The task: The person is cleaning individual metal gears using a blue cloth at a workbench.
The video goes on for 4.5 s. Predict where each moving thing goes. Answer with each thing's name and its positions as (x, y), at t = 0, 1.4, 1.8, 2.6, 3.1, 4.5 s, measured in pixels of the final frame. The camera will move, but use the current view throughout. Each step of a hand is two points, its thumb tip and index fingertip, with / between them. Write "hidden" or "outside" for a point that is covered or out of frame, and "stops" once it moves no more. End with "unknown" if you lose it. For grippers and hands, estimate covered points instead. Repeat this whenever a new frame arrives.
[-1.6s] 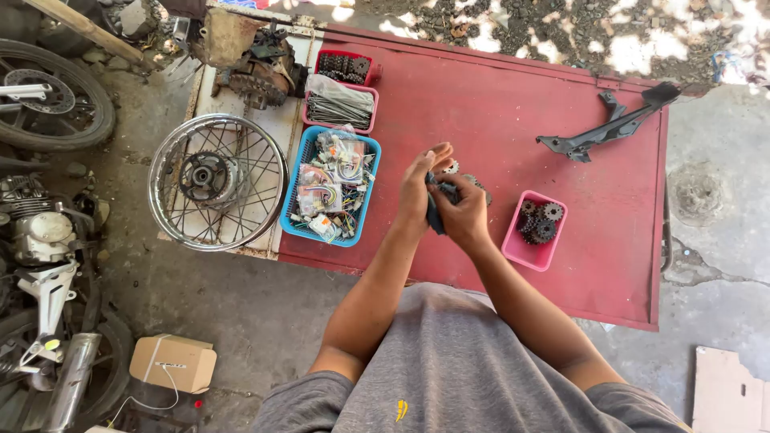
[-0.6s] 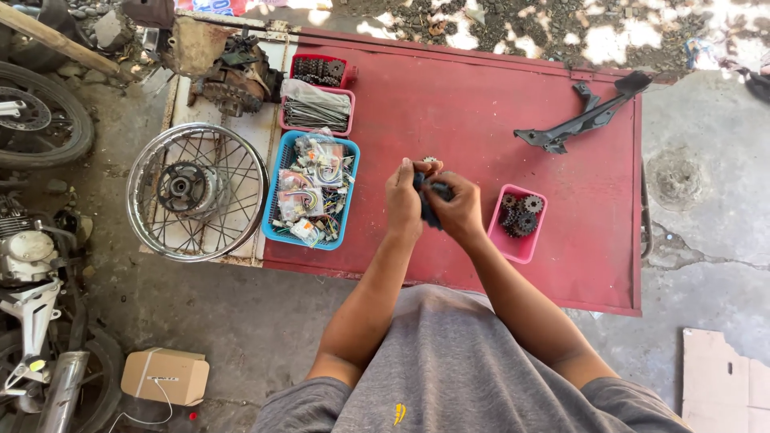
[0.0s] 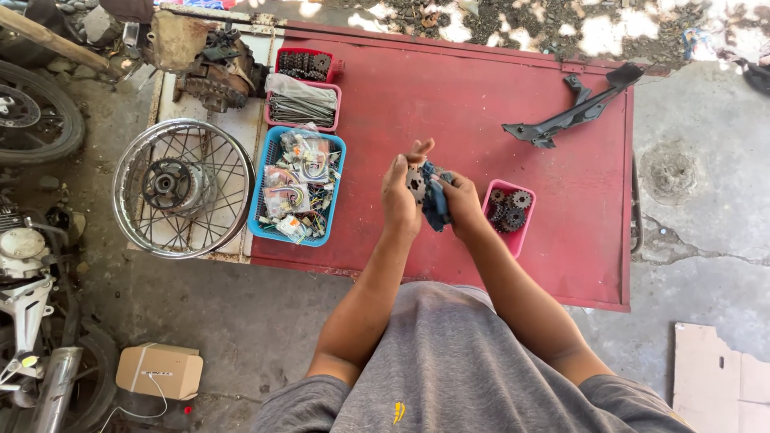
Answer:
blue cloth: (436, 198) (427, 161) (408, 185) (419, 176) (438, 170) (437, 190)
left hand: (399, 157)/(423, 157) (415, 155)/(421, 148) (398, 145)/(411, 133) (407, 149)/(422, 133) (422, 153)/(434, 140) (412, 150)/(434, 146)
right hand: (434, 176)/(435, 183) (426, 151)/(430, 145) (396, 185)/(397, 168) (411, 183)/(416, 178) (432, 166)/(438, 163) (421, 185)/(427, 184)

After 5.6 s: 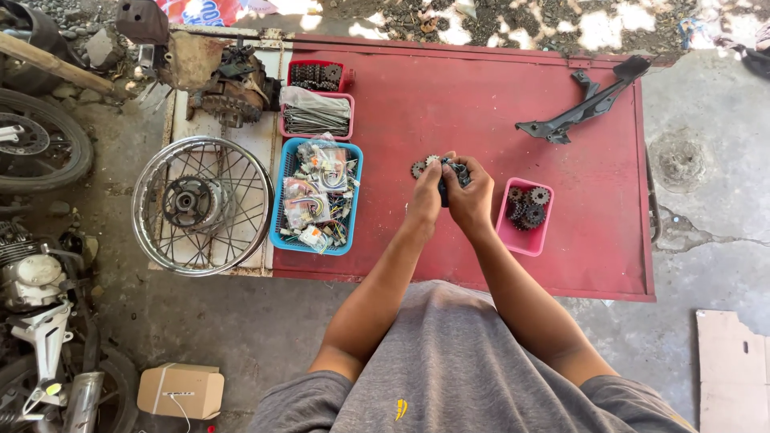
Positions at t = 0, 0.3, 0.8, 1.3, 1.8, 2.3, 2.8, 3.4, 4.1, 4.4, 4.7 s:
blue cloth: (454, 178) (449, 183) (449, 186) (453, 184) (456, 176) (457, 186) (467, 180) (449, 183) (450, 193) (449, 193) (454, 177)
left hand: (435, 162)/(450, 153) (428, 157)/(447, 150) (428, 153)/(448, 154) (437, 158)/(456, 151) (439, 159)/(458, 149) (440, 156)/(461, 149) (458, 151)/(468, 141) (438, 150)/(454, 150) (453, 151)/(464, 161) (465, 144)/(462, 176) (449, 152)/(449, 151)
right hand: (443, 168)/(445, 166) (438, 178)/(441, 174) (435, 182)/(438, 177) (438, 177)/(441, 171) (453, 162)/(454, 162) (438, 180)/(442, 174) (463, 161)/(466, 163) (452, 169)/(445, 188) (448, 173)/(448, 194) (459, 165)/(451, 191) (461, 165)/(451, 187)

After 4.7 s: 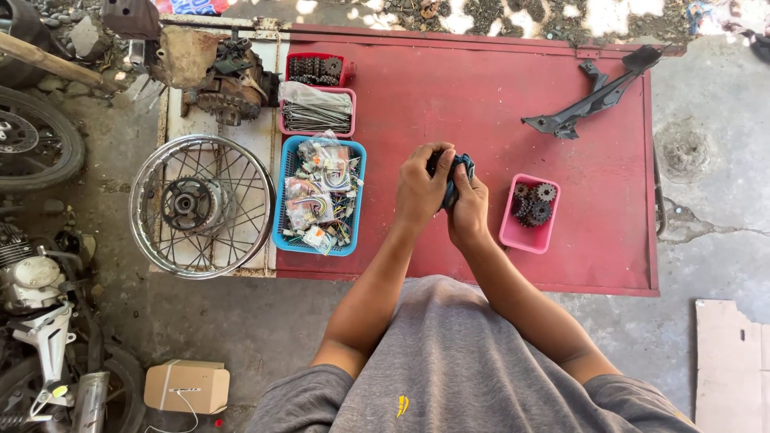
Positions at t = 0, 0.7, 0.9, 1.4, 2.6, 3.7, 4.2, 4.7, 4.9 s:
blue cloth: (456, 176) (444, 167) (432, 189) (428, 196) (451, 175) (466, 186) (464, 169) (483, 163) (478, 168)
small dark metal gear: (437, 162) hidden hidden hidden (423, 170) hidden hidden (456, 176) (462, 181)
left hand: (452, 151)/(451, 150) (439, 154)/(449, 142) (420, 151)/(432, 135) (419, 157)/(440, 143) (414, 141)/(444, 121) (459, 153)/(483, 146) (441, 150)/(459, 144) (469, 164)/(466, 122) (460, 145)/(468, 117)
right hand: (463, 164)/(452, 186) (445, 180)/(447, 147) (428, 189)/(424, 175) (417, 199)/(420, 192) (443, 169)/(447, 166) (452, 184)/(456, 181) (458, 164)/(462, 164) (482, 154)/(493, 144) (475, 165)/(473, 164)

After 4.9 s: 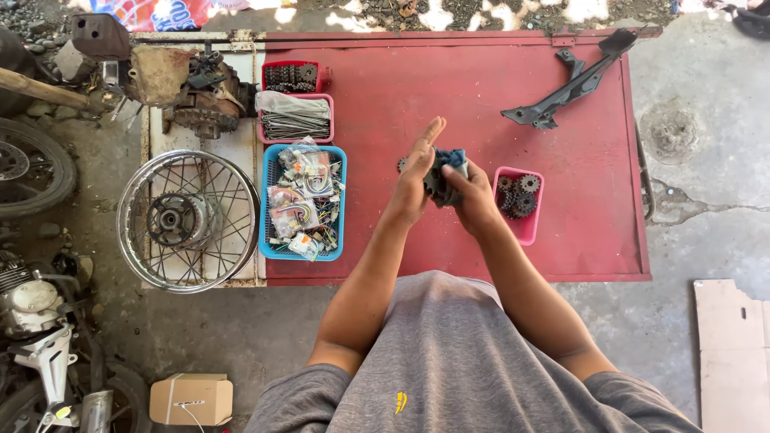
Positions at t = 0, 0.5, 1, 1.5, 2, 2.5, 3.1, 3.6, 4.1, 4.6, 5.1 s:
blue cloth: (451, 168) (446, 174) (437, 175) (437, 173) (436, 179) (438, 182) (441, 177) (438, 175) (440, 175) (445, 181) (452, 169)
small dark metal gear: (436, 183) hidden hidden hidden hidden hidden (417, 188) (420, 185) (420, 186) (422, 187) (426, 182)
left hand: (429, 147)/(436, 119) (422, 150)/(431, 155) (418, 157)/(418, 152) (422, 161)/(427, 158) (419, 166)/(429, 157) (420, 168)/(429, 155) (424, 165)/(413, 155) (423, 155)/(420, 162) (428, 162)/(424, 162) (431, 167)/(428, 161) (432, 169)/(423, 151)
right hand: (447, 165)/(446, 164) (439, 167)/(441, 180) (421, 187)/(428, 165) (428, 179)/(437, 166) (424, 183)/(431, 175) (429, 178)/(435, 169) (430, 180)/(439, 168) (433, 172)/(444, 165) (433, 172)/(443, 169) (430, 180)/(442, 169) (441, 167)/(452, 167)

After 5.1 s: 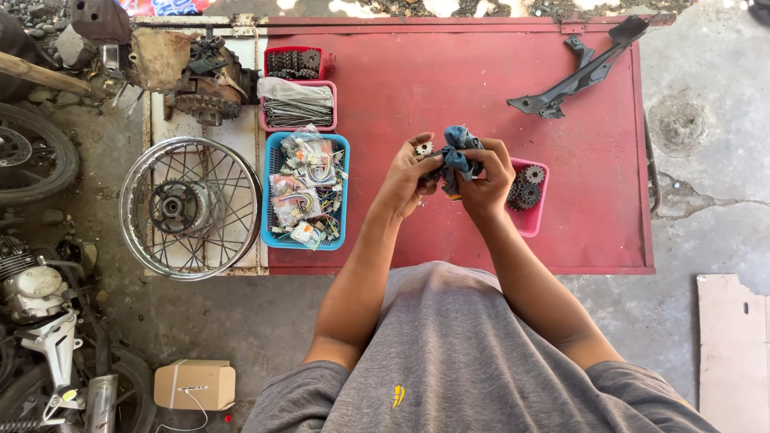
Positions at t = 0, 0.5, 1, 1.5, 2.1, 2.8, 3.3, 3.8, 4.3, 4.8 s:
left hand: (438, 157)/(430, 138) (441, 146)/(440, 138) (440, 149)/(444, 143) (440, 152)/(443, 144) (448, 156)/(446, 140) (448, 164)/(450, 140) (439, 150)/(433, 145) stops

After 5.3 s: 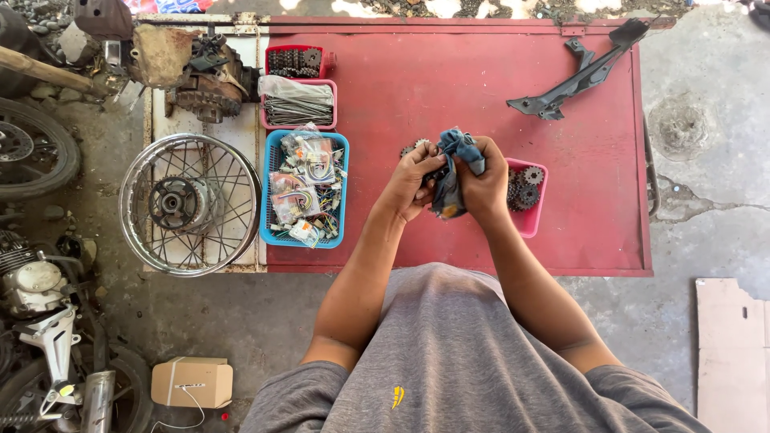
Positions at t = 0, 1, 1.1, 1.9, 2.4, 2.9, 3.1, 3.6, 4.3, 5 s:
blue cloth: (456, 167) (473, 151) (474, 152) (461, 156) (462, 169) (466, 156) (467, 150) (467, 160) (460, 163) (461, 165)
right hand: (449, 158)/(462, 163) (464, 152)/(471, 153) (466, 152)/(472, 154) (453, 155)/(463, 159) (451, 157)/(465, 160) (461, 147)/(472, 153) (461, 148)/(472, 152) (458, 151)/(471, 154) stops

